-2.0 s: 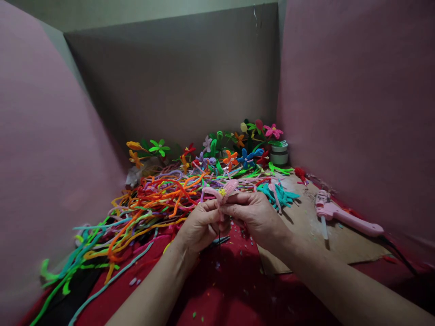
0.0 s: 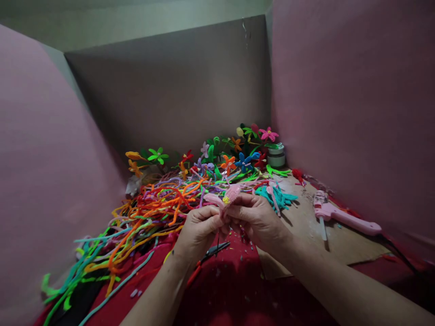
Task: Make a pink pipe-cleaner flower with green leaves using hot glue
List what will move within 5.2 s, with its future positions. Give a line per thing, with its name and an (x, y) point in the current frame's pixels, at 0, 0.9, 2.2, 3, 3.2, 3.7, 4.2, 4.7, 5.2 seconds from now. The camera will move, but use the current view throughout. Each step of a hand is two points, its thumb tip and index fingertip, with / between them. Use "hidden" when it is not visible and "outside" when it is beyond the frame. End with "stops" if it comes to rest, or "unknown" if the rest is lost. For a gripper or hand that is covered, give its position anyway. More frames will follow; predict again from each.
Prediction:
pink pipe-cleaner flower with yellow center: (225, 200) (224, 201) (227, 199) (201, 185) (205, 187) (205, 191) (227, 199) (234, 200) (229, 196)
pink pipe-cleaner petal: (272, 195) (272, 195) (272, 195) (271, 187) (271, 185) (272, 179) (248, 196) (254, 203) (249, 201)
left hand: (225, 217)/(225, 226) (224, 216)/(225, 222) (226, 213)/(229, 220) (206, 199)/(208, 205) (207, 201)/(209, 205) (211, 206)/(214, 207) (231, 216)/(232, 218) (235, 215)/(235, 223) (229, 212)/(229, 219)
right hand: (226, 209)/(228, 216) (225, 216)/(221, 213) (227, 210)/(225, 223) (272, 189)/(273, 193) (271, 193)/(272, 196) (272, 181)/(278, 187) (245, 206)/(247, 205) (260, 212)/(259, 212) (341, 217)/(333, 207)

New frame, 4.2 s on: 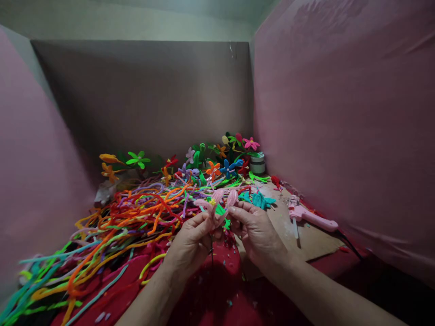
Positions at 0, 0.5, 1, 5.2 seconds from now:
pink pipe-cleaner flower with yellow center: (212, 204) (219, 205) (214, 201) (188, 193)
pink pipe-cleaner petal: (231, 200) (238, 206) (232, 204) (198, 192)
left hand: (215, 220)/(216, 222) (219, 219)/(219, 227) (214, 216)/(214, 223) (191, 204)/(195, 211)
right hand: (229, 209)/(230, 208) (242, 215)/(242, 215) (310, 218)/(304, 210) unknown

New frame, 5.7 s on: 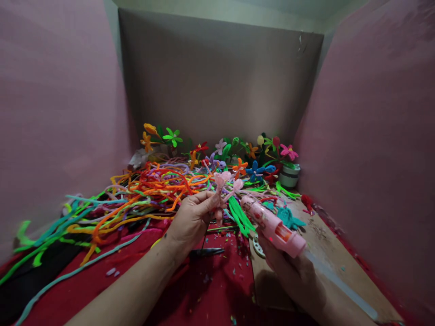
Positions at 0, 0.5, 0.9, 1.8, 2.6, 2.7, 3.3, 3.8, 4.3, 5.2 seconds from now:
pink pipe-cleaner flower with yellow center: (221, 184) (215, 177) (222, 180) (228, 185) (231, 188) (231, 188) (234, 190) (236, 195) (240, 198) (247, 204)
pink pipe-cleaner petal: (237, 187) (232, 180) (241, 183) (249, 190) (251, 191) (251, 191) (248, 189) (249, 190) (253, 194) (256, 196)
pink hot glue gun: hidden (270, 225) (338, 250) (343, 251) stops
left hand: (222, 195)/(223, 204) (214, 192)/(216, 200) (221, 195)/(221, 201) (228, 205)/(227, 212) (232, 206)/(228, 216) (232, 206)/(228, 216) (233, 208)/(230, 220) (234, 213)/(234, 218) (237, 217)/(239, 220) (243, 223)/(243, 225)

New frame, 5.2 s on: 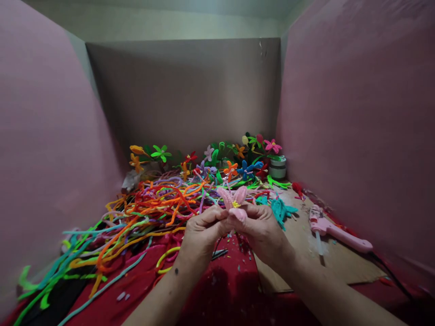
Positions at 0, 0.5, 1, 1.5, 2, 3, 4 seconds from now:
pink pipe-cleaner flower with yellow center: (235, 205) (232, 206) (206, 188) (210, 189) (230, 201) (233, 203) (215, 191)
pink pipe-cleaner petal: hidden hidden (259, 210) (257, 204) (252, 200) (252, 204) (235, 194)
pink hot glue gun: (328, 227) (328, 227) (328, 227) (328, 227) (328, 227) (328, 227) (341, 192)
left hand: (234, 222)/(234, 223) (232, 220)/(233, 223) (211, 205)/(207, 207) (215, 207)/(212, 205) (234, 218)/(237, 219) (233, 220)/(234, 228) (216, 207)/(217, 214)
right hand: (230, 215)/(225, 214) (227, 218)/(220, 221) (265, 197)/(261, 199) (261, 200)/(265, 210) (245, 212)/(246, 211) (269, 209)/(263, 215) (325, 209)/(320, 203)

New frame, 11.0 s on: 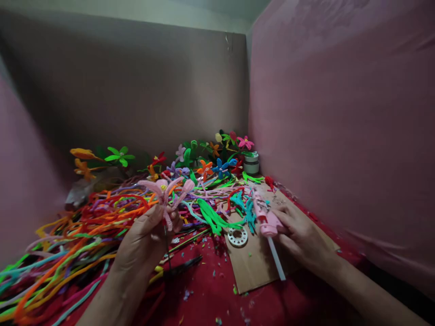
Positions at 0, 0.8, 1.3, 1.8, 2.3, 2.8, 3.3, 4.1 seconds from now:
pink pipe-cleaner flower with yellow center: (164, 190) (177, 201) (183, 200) (184, 200) (186, 202) (187, 204) (190, 205) (190, 218)
pink pipe-cleaner petal: (186, 188) (205, 198) (215, 196) (198, 198) (202, 197) (202, 198) (204, 199) (205, 213)
pink hot glue gun: (265, 216) (292, 221) stops
left hand: (167, 207)/(166, 210) (180, 221)/(184, 228) (185, 220)/(190, 221) (188, 222)/(188, 223) (190, 224)/(190, 227) (191, 225)/(193, 226) (191, 226)/(192, 233) (194, 234)/(194, 243)
right hand: (276, 229)/(266, 216) (211, 225)/(205, 218) (203, 214)/(205, 215) (191, 218)/(189, 224) (188, 221)/(189, 221) (187, 223)/(195, 219) (189, 220)/(198, 224) (187, 230)/(190, 243)

